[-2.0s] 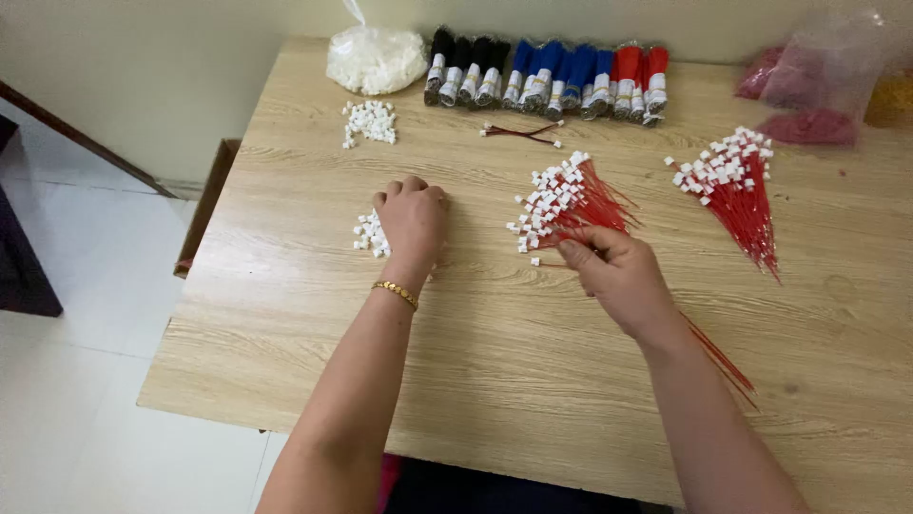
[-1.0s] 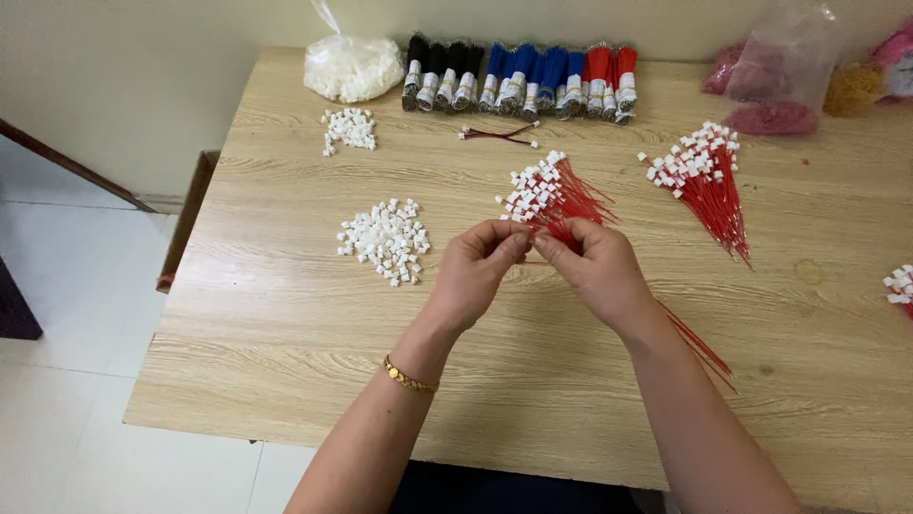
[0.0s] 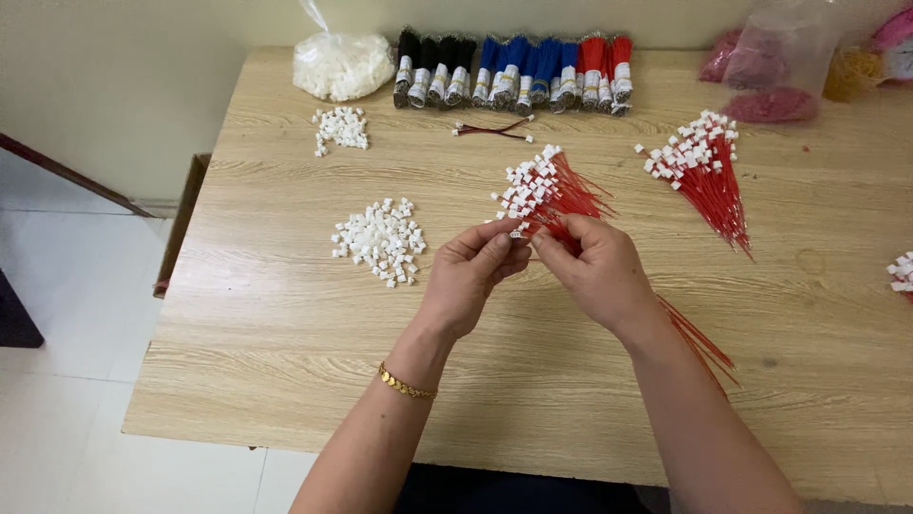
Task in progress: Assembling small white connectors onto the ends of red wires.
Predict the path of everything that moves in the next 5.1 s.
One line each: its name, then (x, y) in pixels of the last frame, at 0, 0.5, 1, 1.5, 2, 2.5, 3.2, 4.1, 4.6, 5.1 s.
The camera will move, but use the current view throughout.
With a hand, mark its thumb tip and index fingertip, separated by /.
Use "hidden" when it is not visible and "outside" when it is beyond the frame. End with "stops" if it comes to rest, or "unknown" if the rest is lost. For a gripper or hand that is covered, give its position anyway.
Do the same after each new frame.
bunch of red wires: (559, 236) (554, 238) (548, 235) (579, 203) (555, 220) (548, 234) (562, 232) (554, 235) stops
small white connector: (515, 234) (515, 238) (521, 242) (495, 264) stops
left hand: (506, 240)/(514, 224) (511, 246)/(512, 229) (521, 245)/(521, 231) (469, 238)/(465, 215) (414, 205)/(411, 204) (511, 233)/(513, 219) stops
right hand: (533, 241)/(534, 238) (529, 245)/(538, 249) (534, 242)/(540, 249) (572, 198)/(566, 210) (544, 223)/(542, 220) (529, 231)/(527, 235) (537, 236)/(539, 238) (534, 243)/(537, 246) (535, 244)/(536, 251) (530, 238)/(538, 248)

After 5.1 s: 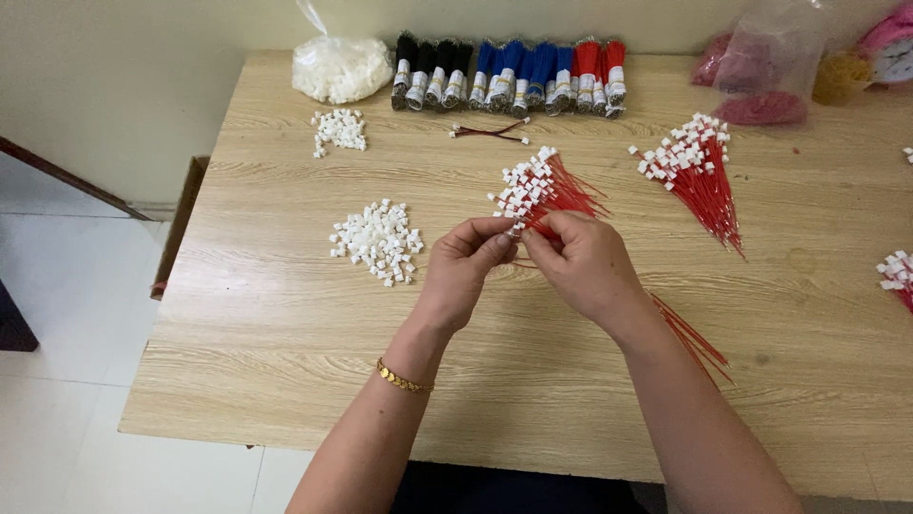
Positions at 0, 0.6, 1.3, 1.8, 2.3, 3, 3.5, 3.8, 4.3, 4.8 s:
bunch of red wires: (544, 230) (536, 227) (571, 197) (549, 231) (541, 240) (542, 249) (542, 243) (543, 241) (541, 244) (532, 247)
small white connector: (514, 233) (512, 235) (493, 251) (493, 251) (493, 251) hidden hidden hidden hidden hidden
small white connector: hidden hidden hidden hidden hidden (514, 252) (513, 248) (510, 246) (498, 244) (492, 248)
left hand: (507, 237)/(510, 223) (509, 240)/(510, 224) (434, 241)/(433, 224) (418, 239)/(410, 237) (440, 235)/(435, 226) (509, 251)/(511, 242) (504, 249)/(510, 240) (504, 249)/(508, 243) (492, 252)/(499, 231) (486, 250)/(498, 231)
right hand: (526, 234)/(534, 245) (525, 241)/(527, 245) (567, 200)/(565, 205) (538, 236)/(534, 238) (526, 245)/(525, 241) (521, 253)/(518, 253) (519, 248)/(520, 246) (517, 248)/(518, 240) (515, 248)/(516, 242) (510, 251)/(513, 246)

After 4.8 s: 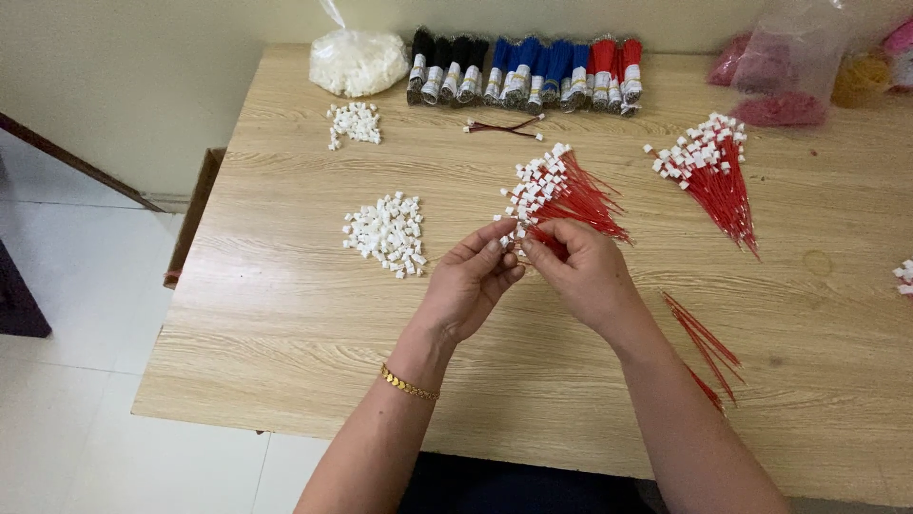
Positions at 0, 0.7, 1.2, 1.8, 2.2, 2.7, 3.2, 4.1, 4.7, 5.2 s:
small white connector: (505, 241) (515, 236) (512, 237) (512, 240) (515, 243) (517, 244) (519, 244) (524, 246) (527, 252) (514, 241)
left hand: (499, 243)/(511, 224) (502, 240)/(508, 228) (501, 243)/(508, 226) (502, 246)/(508, 231) (505, 244)/(510, 232) (507, 246)/(512, 236) (511, 247)/(516, 241) (506, 247)/(509, 240) (516, 247)/(520, 247) (511, 246)/(512, 223)

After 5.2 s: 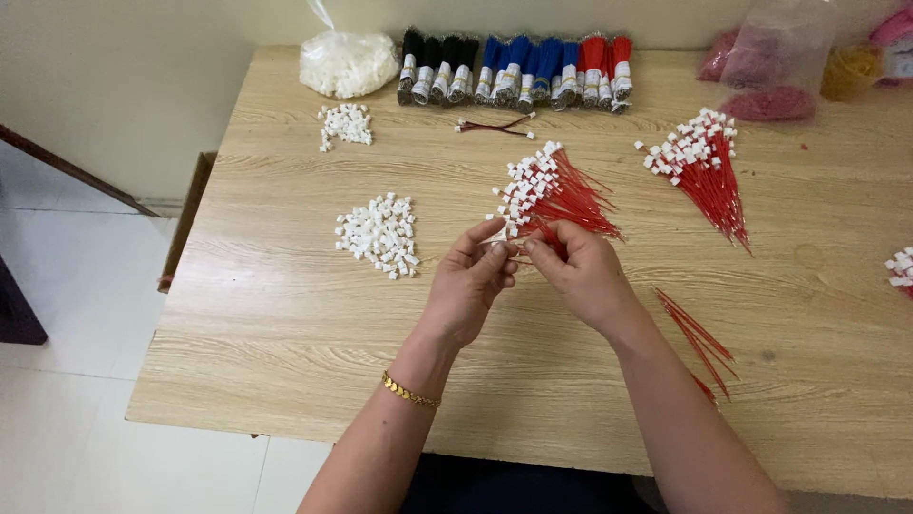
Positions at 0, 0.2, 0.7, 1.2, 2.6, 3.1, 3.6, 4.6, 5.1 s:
bunch of red wires: (552, 241) (551, 239) (549, 240) (547, 242) (565, 227) (546, 249) (529, 261) (548, 262) (542, 262)
small white connector: (502, 241) (512, 244) (510, 244) (512, 246) (487, 267) (487, 267) hidden hidden hidden
left hand: (502, 246)/(504, 223) (503, 244)/(501, 236) (507, 250)/(508, 236) (507, 256)/(508, 240) (492, 255)/(494, 234) (417, 276)/(409, 270) (501, 263)/(501, 251) (502, 257)/(512, 247) (512, 263)/(515, 249)
right hand: (527, 243)/(527, 242) (527, 244)/(526, 243) (526, 249)/(525, 248) (524, 251)/(531, 254) (553, 229)/(548, 232) (537, 250)/(528, 250) (520, 264)/(517, 266) (529, 263)/(526, 265) (527, 266)/(527, 268)

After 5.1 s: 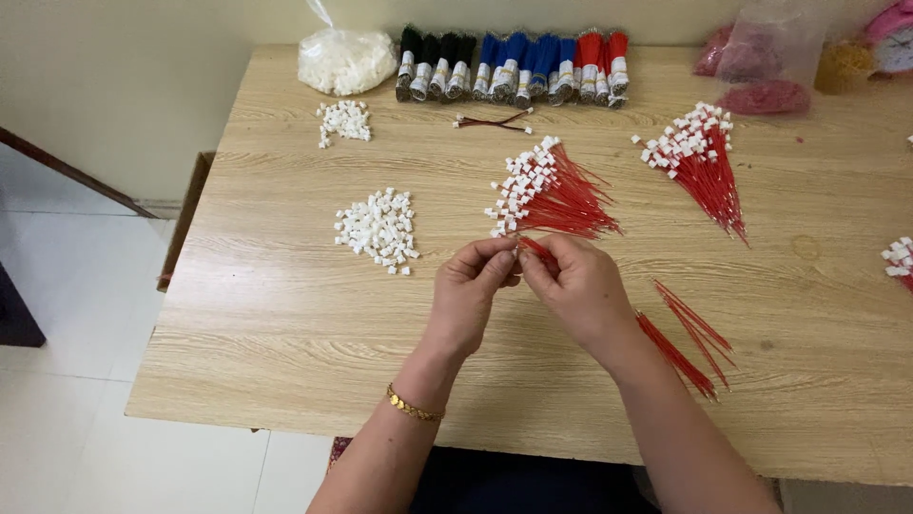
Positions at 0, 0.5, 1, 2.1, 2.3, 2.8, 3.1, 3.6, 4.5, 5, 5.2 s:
bunch of red wires: (539, 251) (535, 247) (550, 235) (582, 227) (597, 213) (563, 229) (621, 197) (556, 248) (575, 260) (563, 261) (554, 264)
small white connector: (515, 253) (488, 269) (488, 269) hidden hidden hidden hidden hidden hidden hidden hidden
left hand: (509, 254)/(512, 241) (474, 258)/(470, 235) (417, 254)/(416, 256) (526, 255)/(530, 257) (524, 257)/(527, 260) (527, 257)/(529, 260) (522, 256)/(522, 259) (518, 247)/(527, 234) (509, 247)/(518, 242) stops
right hand: (523, 255)/(524, 258) (525, 251)/(524, 257) (543, 244)/(538, 237) (571, 227)/(566, 221) (591, 215)/(587, 206) (552, 224)/(548, 220) (627, 185)/(611, 181) (547, 251)/(541, 248) (556, 266)/(552, 261) (540, 266)/(547, 262) (546, 266)/(551, 263)

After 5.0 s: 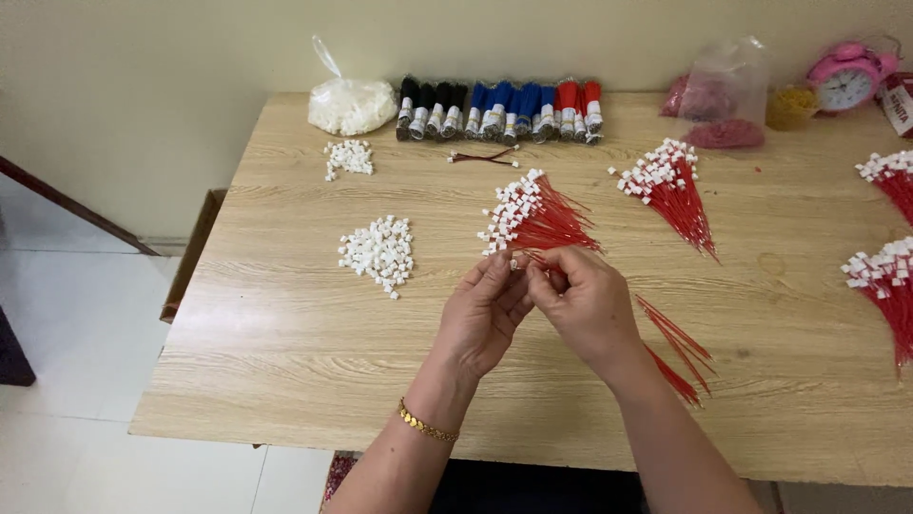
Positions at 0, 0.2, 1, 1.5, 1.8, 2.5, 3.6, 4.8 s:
bunch of red wires: (546, 267) (539, 270) (536, 274) (542, 248) (551, 245) (542, 283) (549, 269) (532, 279)
small white connector: (514, 263) (514, 266) (509, 263) (479, 268) (479, 268) hidden hidden hidden
left hand: (503, 258)/(509, 253) (503, 262)/(506, 259) (513, 272)/(512, 268) (400, 296)/(385, 292) (402, 292)/(397, 290) (504, 273)/(508, 275) (497, 265)/(503, 263) (504, 262)/(506, 270)
right hand: (527, 273)/(532, 269) (532, 272)/(536, 270) (527, 282)/(533, 280) (539, 251)/(536, 251) (547, 254)/(537, 240) (533, 283)/(526, 282) (529, 274)/(530, 270) (522, 279)/(529, 283)

